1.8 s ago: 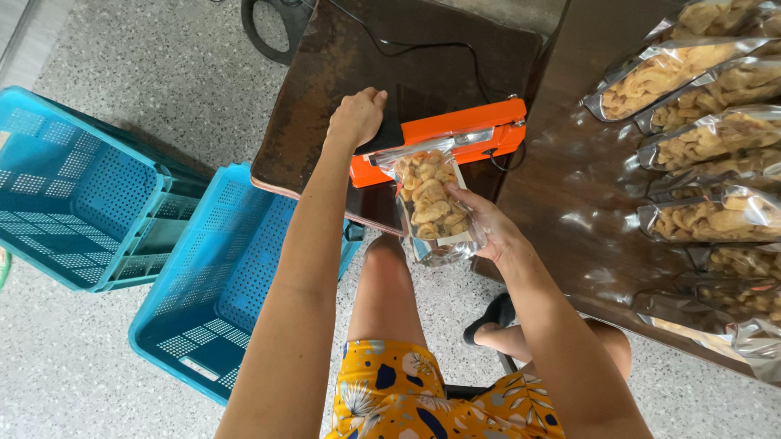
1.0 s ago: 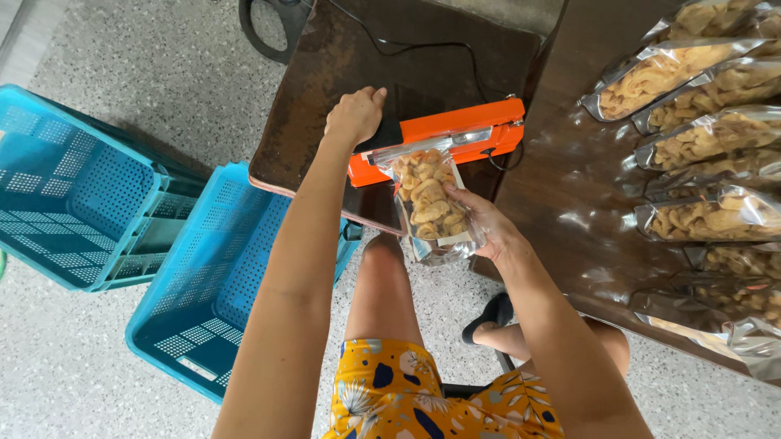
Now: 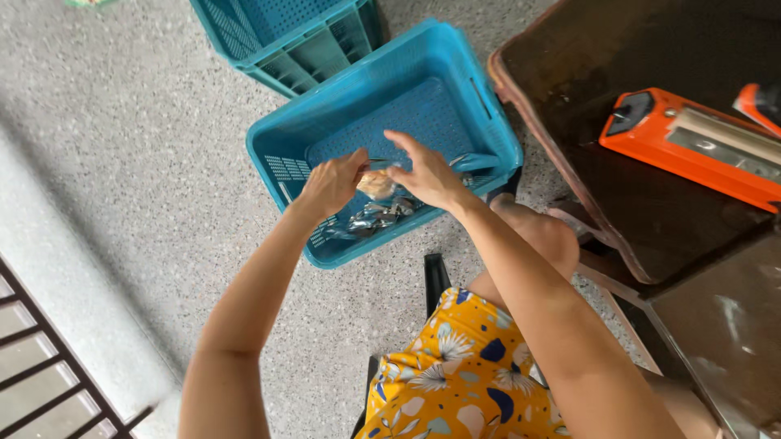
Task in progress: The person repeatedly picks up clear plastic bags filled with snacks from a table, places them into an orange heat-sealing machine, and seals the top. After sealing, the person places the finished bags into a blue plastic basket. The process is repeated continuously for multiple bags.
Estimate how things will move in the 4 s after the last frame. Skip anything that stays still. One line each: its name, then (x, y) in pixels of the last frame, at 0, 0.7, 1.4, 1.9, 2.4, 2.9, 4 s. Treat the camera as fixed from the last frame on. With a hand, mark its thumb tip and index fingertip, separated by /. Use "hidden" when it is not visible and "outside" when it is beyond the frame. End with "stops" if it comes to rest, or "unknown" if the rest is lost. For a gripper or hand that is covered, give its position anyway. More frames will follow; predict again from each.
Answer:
orange heat sealer: (702, 144) (702, 144) (702, 144) (702, 144) (702, 144) (752, 161) (713, 158)
clear bag of snacks: (376, 182) (344, 209) hidden hidden hidden hidden hidden
clear bag of snacks: outside outside outside outside outside (688, 280) (693, 234)
left hand: (362, 171)/(361, 164) (342, 212)/(332, 193) (752, 279)/outside outside outside outside outside/(771, 78)
right hand: (388, 171)/(387, 131) (407, 187)/(407, 168) outside/(777, 273) outside outside outside/(768, 289) outside/(772, 241)

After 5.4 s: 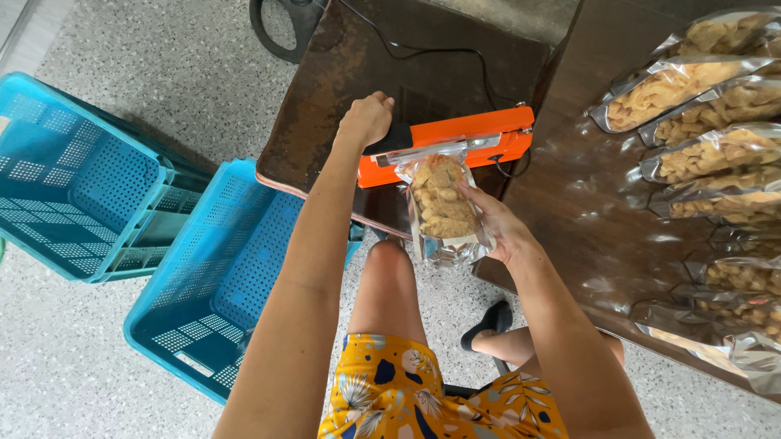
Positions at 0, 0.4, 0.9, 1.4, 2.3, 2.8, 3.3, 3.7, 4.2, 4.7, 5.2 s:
orange heat sealer: (447, 141) (447, 141) (449, 142) (424, 140) stops
clear bag of snacks: (443, 201) (444, 201) (445, 201) (403, 230) (248, 281) (274, 312) hidden hidden hidden hidden hidden
clear bag of snacks: (714, 154) (714, 154) (714, 154) (714, 154) (714, 154) (714, 154) (714, 154) (714, 154) (714, 154) (643, 163) (498, 223)
left hand: (389, 98)/(385, 100) (390, 98)/(386, 100) (392, 98)/(388, 102) (383, 55)/(368, 37) (230, 289)/(235, 285) (272, 311)/(265, 303) (263, 262)/(255, 253) (435, 178)/(436, 159) (763, 140)/outside (681, 108)/(667, 108) (497, 82)/(473, 97)
right hand: (465, 185)/(445, 190) (466, 185)/(447, 191) (467, 186)/(449, 191) (417, 218)/(402, 209) (269, 276)/(264, 255) (265, 267)/(267, 251) (280, 242)/(282, 226) (474, 166)/(464, 159) (681, 203)/(674, 194) (697, 218)/(712, 209) (540, 235)/(521, 207)

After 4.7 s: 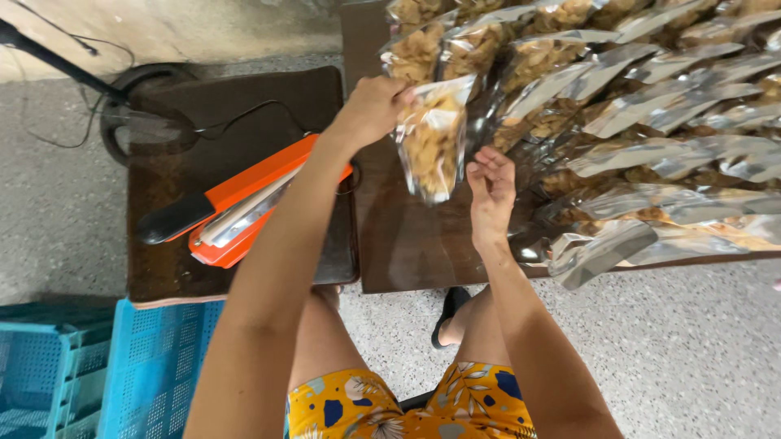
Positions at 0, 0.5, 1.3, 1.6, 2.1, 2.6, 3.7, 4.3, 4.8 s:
orange heat sealer: (254, 201) (254, 201) (296, 183) (297, 181) (296, 182) (295, 182) (293, 182) (285, 183) (260, 201)
clear bag of snacks: (432, 137) (356, 236) (311, 239) (313, 237) (317, 238) (317, 238) (314, 238) (315, 242) (262, 308)
left hand: (412, 92)/(411, 94) (261, 141)/(263, 156) (222, 162)/(221, 178) (224, 164)/(224, 177) (229, 168)/(233, 172) (231, 168)/(236, 175) (232, 167)/(237, 170) (227, 156)/(229, 164) (153, 283)/(156, 264)
right hand: (472, 164)/(484, 151) (360, 238)/(355, 217) (295, 223)/(288, 234) (297, 221)/(292, 231) (300, 222)/(295, 232) (298, 222)/(293, 234) (295, 222)/(290, 233) (298, 226)/(294, 236) (237, 323)/(235, 292)

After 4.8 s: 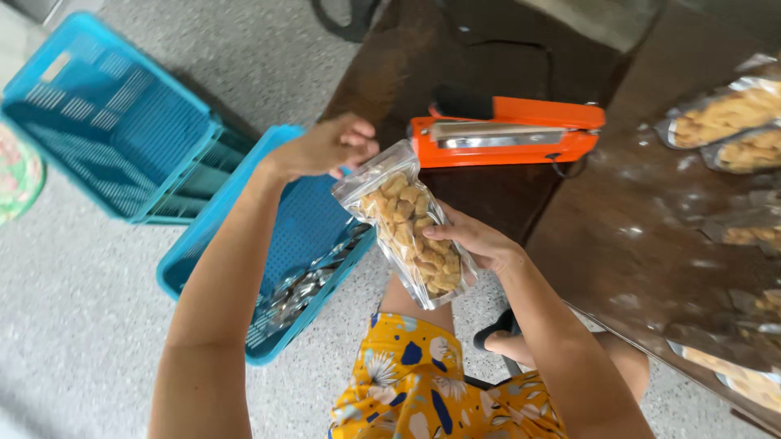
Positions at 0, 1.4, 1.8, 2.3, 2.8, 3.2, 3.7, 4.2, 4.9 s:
clear bag of snacks: (406, 227) (316, 254) hidden hidden hidden hidden hidden hidden hidden
clear bag of snacks: (722, 116) (722, 116) (722, 116) (737, 94) (586, 217) (517, 224) (495, 200) stops
left hand: (369, 150)/(369, 134) (318, 271)/(308, 248) (437, 224)/(445, 203) outside (644, 147)/(630, 156) (534, 41)/(518, 43) (494, 60)/(469, 76) (483, 73)/(465, 86) (482, 82)/(468, 92)
right hand: (427, 235)/(411, 202) (376, 215)/(377, 201) (565, 195)/(569, 182) (653, 239)/(656, 225) (680, 248)/(665, 206) (569, 231)/(545, 206) (530, 184)/(516, 177) stops

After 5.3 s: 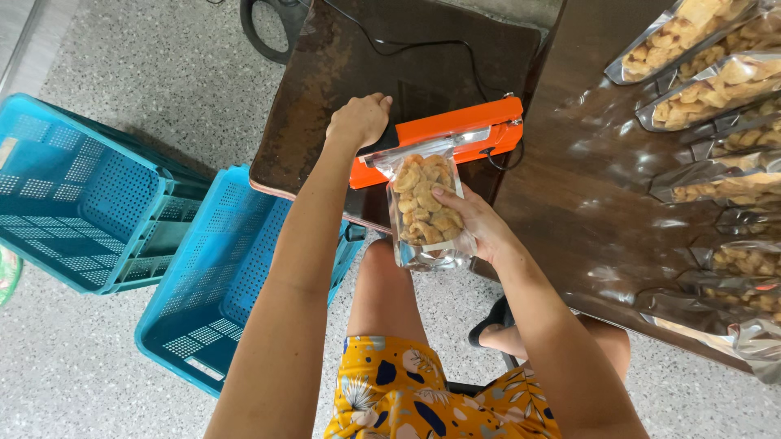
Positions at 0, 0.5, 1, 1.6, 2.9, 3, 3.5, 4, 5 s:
orange heat sealer: (438, 137) (439, 137) (439, 136) (436, 135) (457, 138) stops
clear bag of snacks: (427, 204) (429, 204) (429, 202) (426, 204) (288, 244) (299, 252) (298, 261) hidden hidden
clear bag of snacks: (713, 93) (713, 93) (713, 93) (713, 93) hidden hidden hidden hidden (647, 132)
left hand: (387, 98)/(382, 105) (387, 97)/(382, 106) (387, 97)/(382, 106) (390, 85)/(382, 94) (268, 246)/(270, 241) (282, 252)/(281, 248) (296, 270)/(286, 245) (287, 167)/(300, 142) (652, 76)/(631, 75)
right hand: (438, 191)/(432, 183) (438, 189)/(431, 181) (438, 189)/(432, 183) (437, 194)/(431, 182) (327, 248)/(324, 228) (337, 245)/(336, 226) (354, 237)/(354, 220) (453, 204)/(453, 190) (605, 223)/(624, 209)

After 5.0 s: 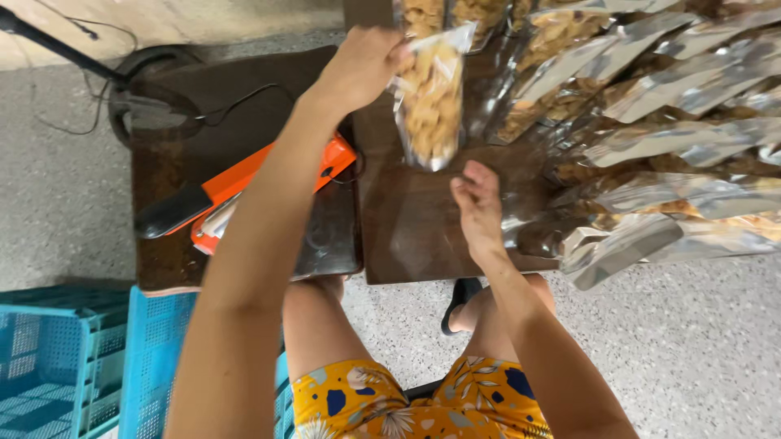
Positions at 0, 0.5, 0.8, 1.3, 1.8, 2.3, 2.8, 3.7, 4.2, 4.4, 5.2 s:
orange heat sealer: (262, 180) (262, 180) (261, 184) (276, 176) (283, 174) (289, 174) (291, 174) (292, 172) (289, 170) (278, 174) (251, 198)
clear bag of snacks: (431, 98) (353, 240) (305, 248) (287, 235) (289, 235) (292, 235) (293, 235) (293, 232) (290, 232) (283, 246) (136, 340)
left hand: (406, 54)/(396, 58) (282, 171)/(290, 172) (189, 126)/(180, 136) (210, 149)/(213, 165) (218, 158)/(224, 166) (222, 160)/(230, 167) (221, 158)/(229, 166) (222, 156)/(230, 163) (221, 150)/(228, 159) (212, 135)/(216, 141) (104, 352)/(111, 333)
right hand: (453, 183)/(467, 163) (373, 239)/(360, 210) (317, 230)/(302, 239) (293, 205)/(279, 223) (294, 207)/(283, 222) (297, 209)/(286, 222) (299, 208)/(287, 221) (297, 206)/(288, 220) (296, 204)/(285, 220) (288, 221)/(278, 236) (180, 330)/(179, 302)

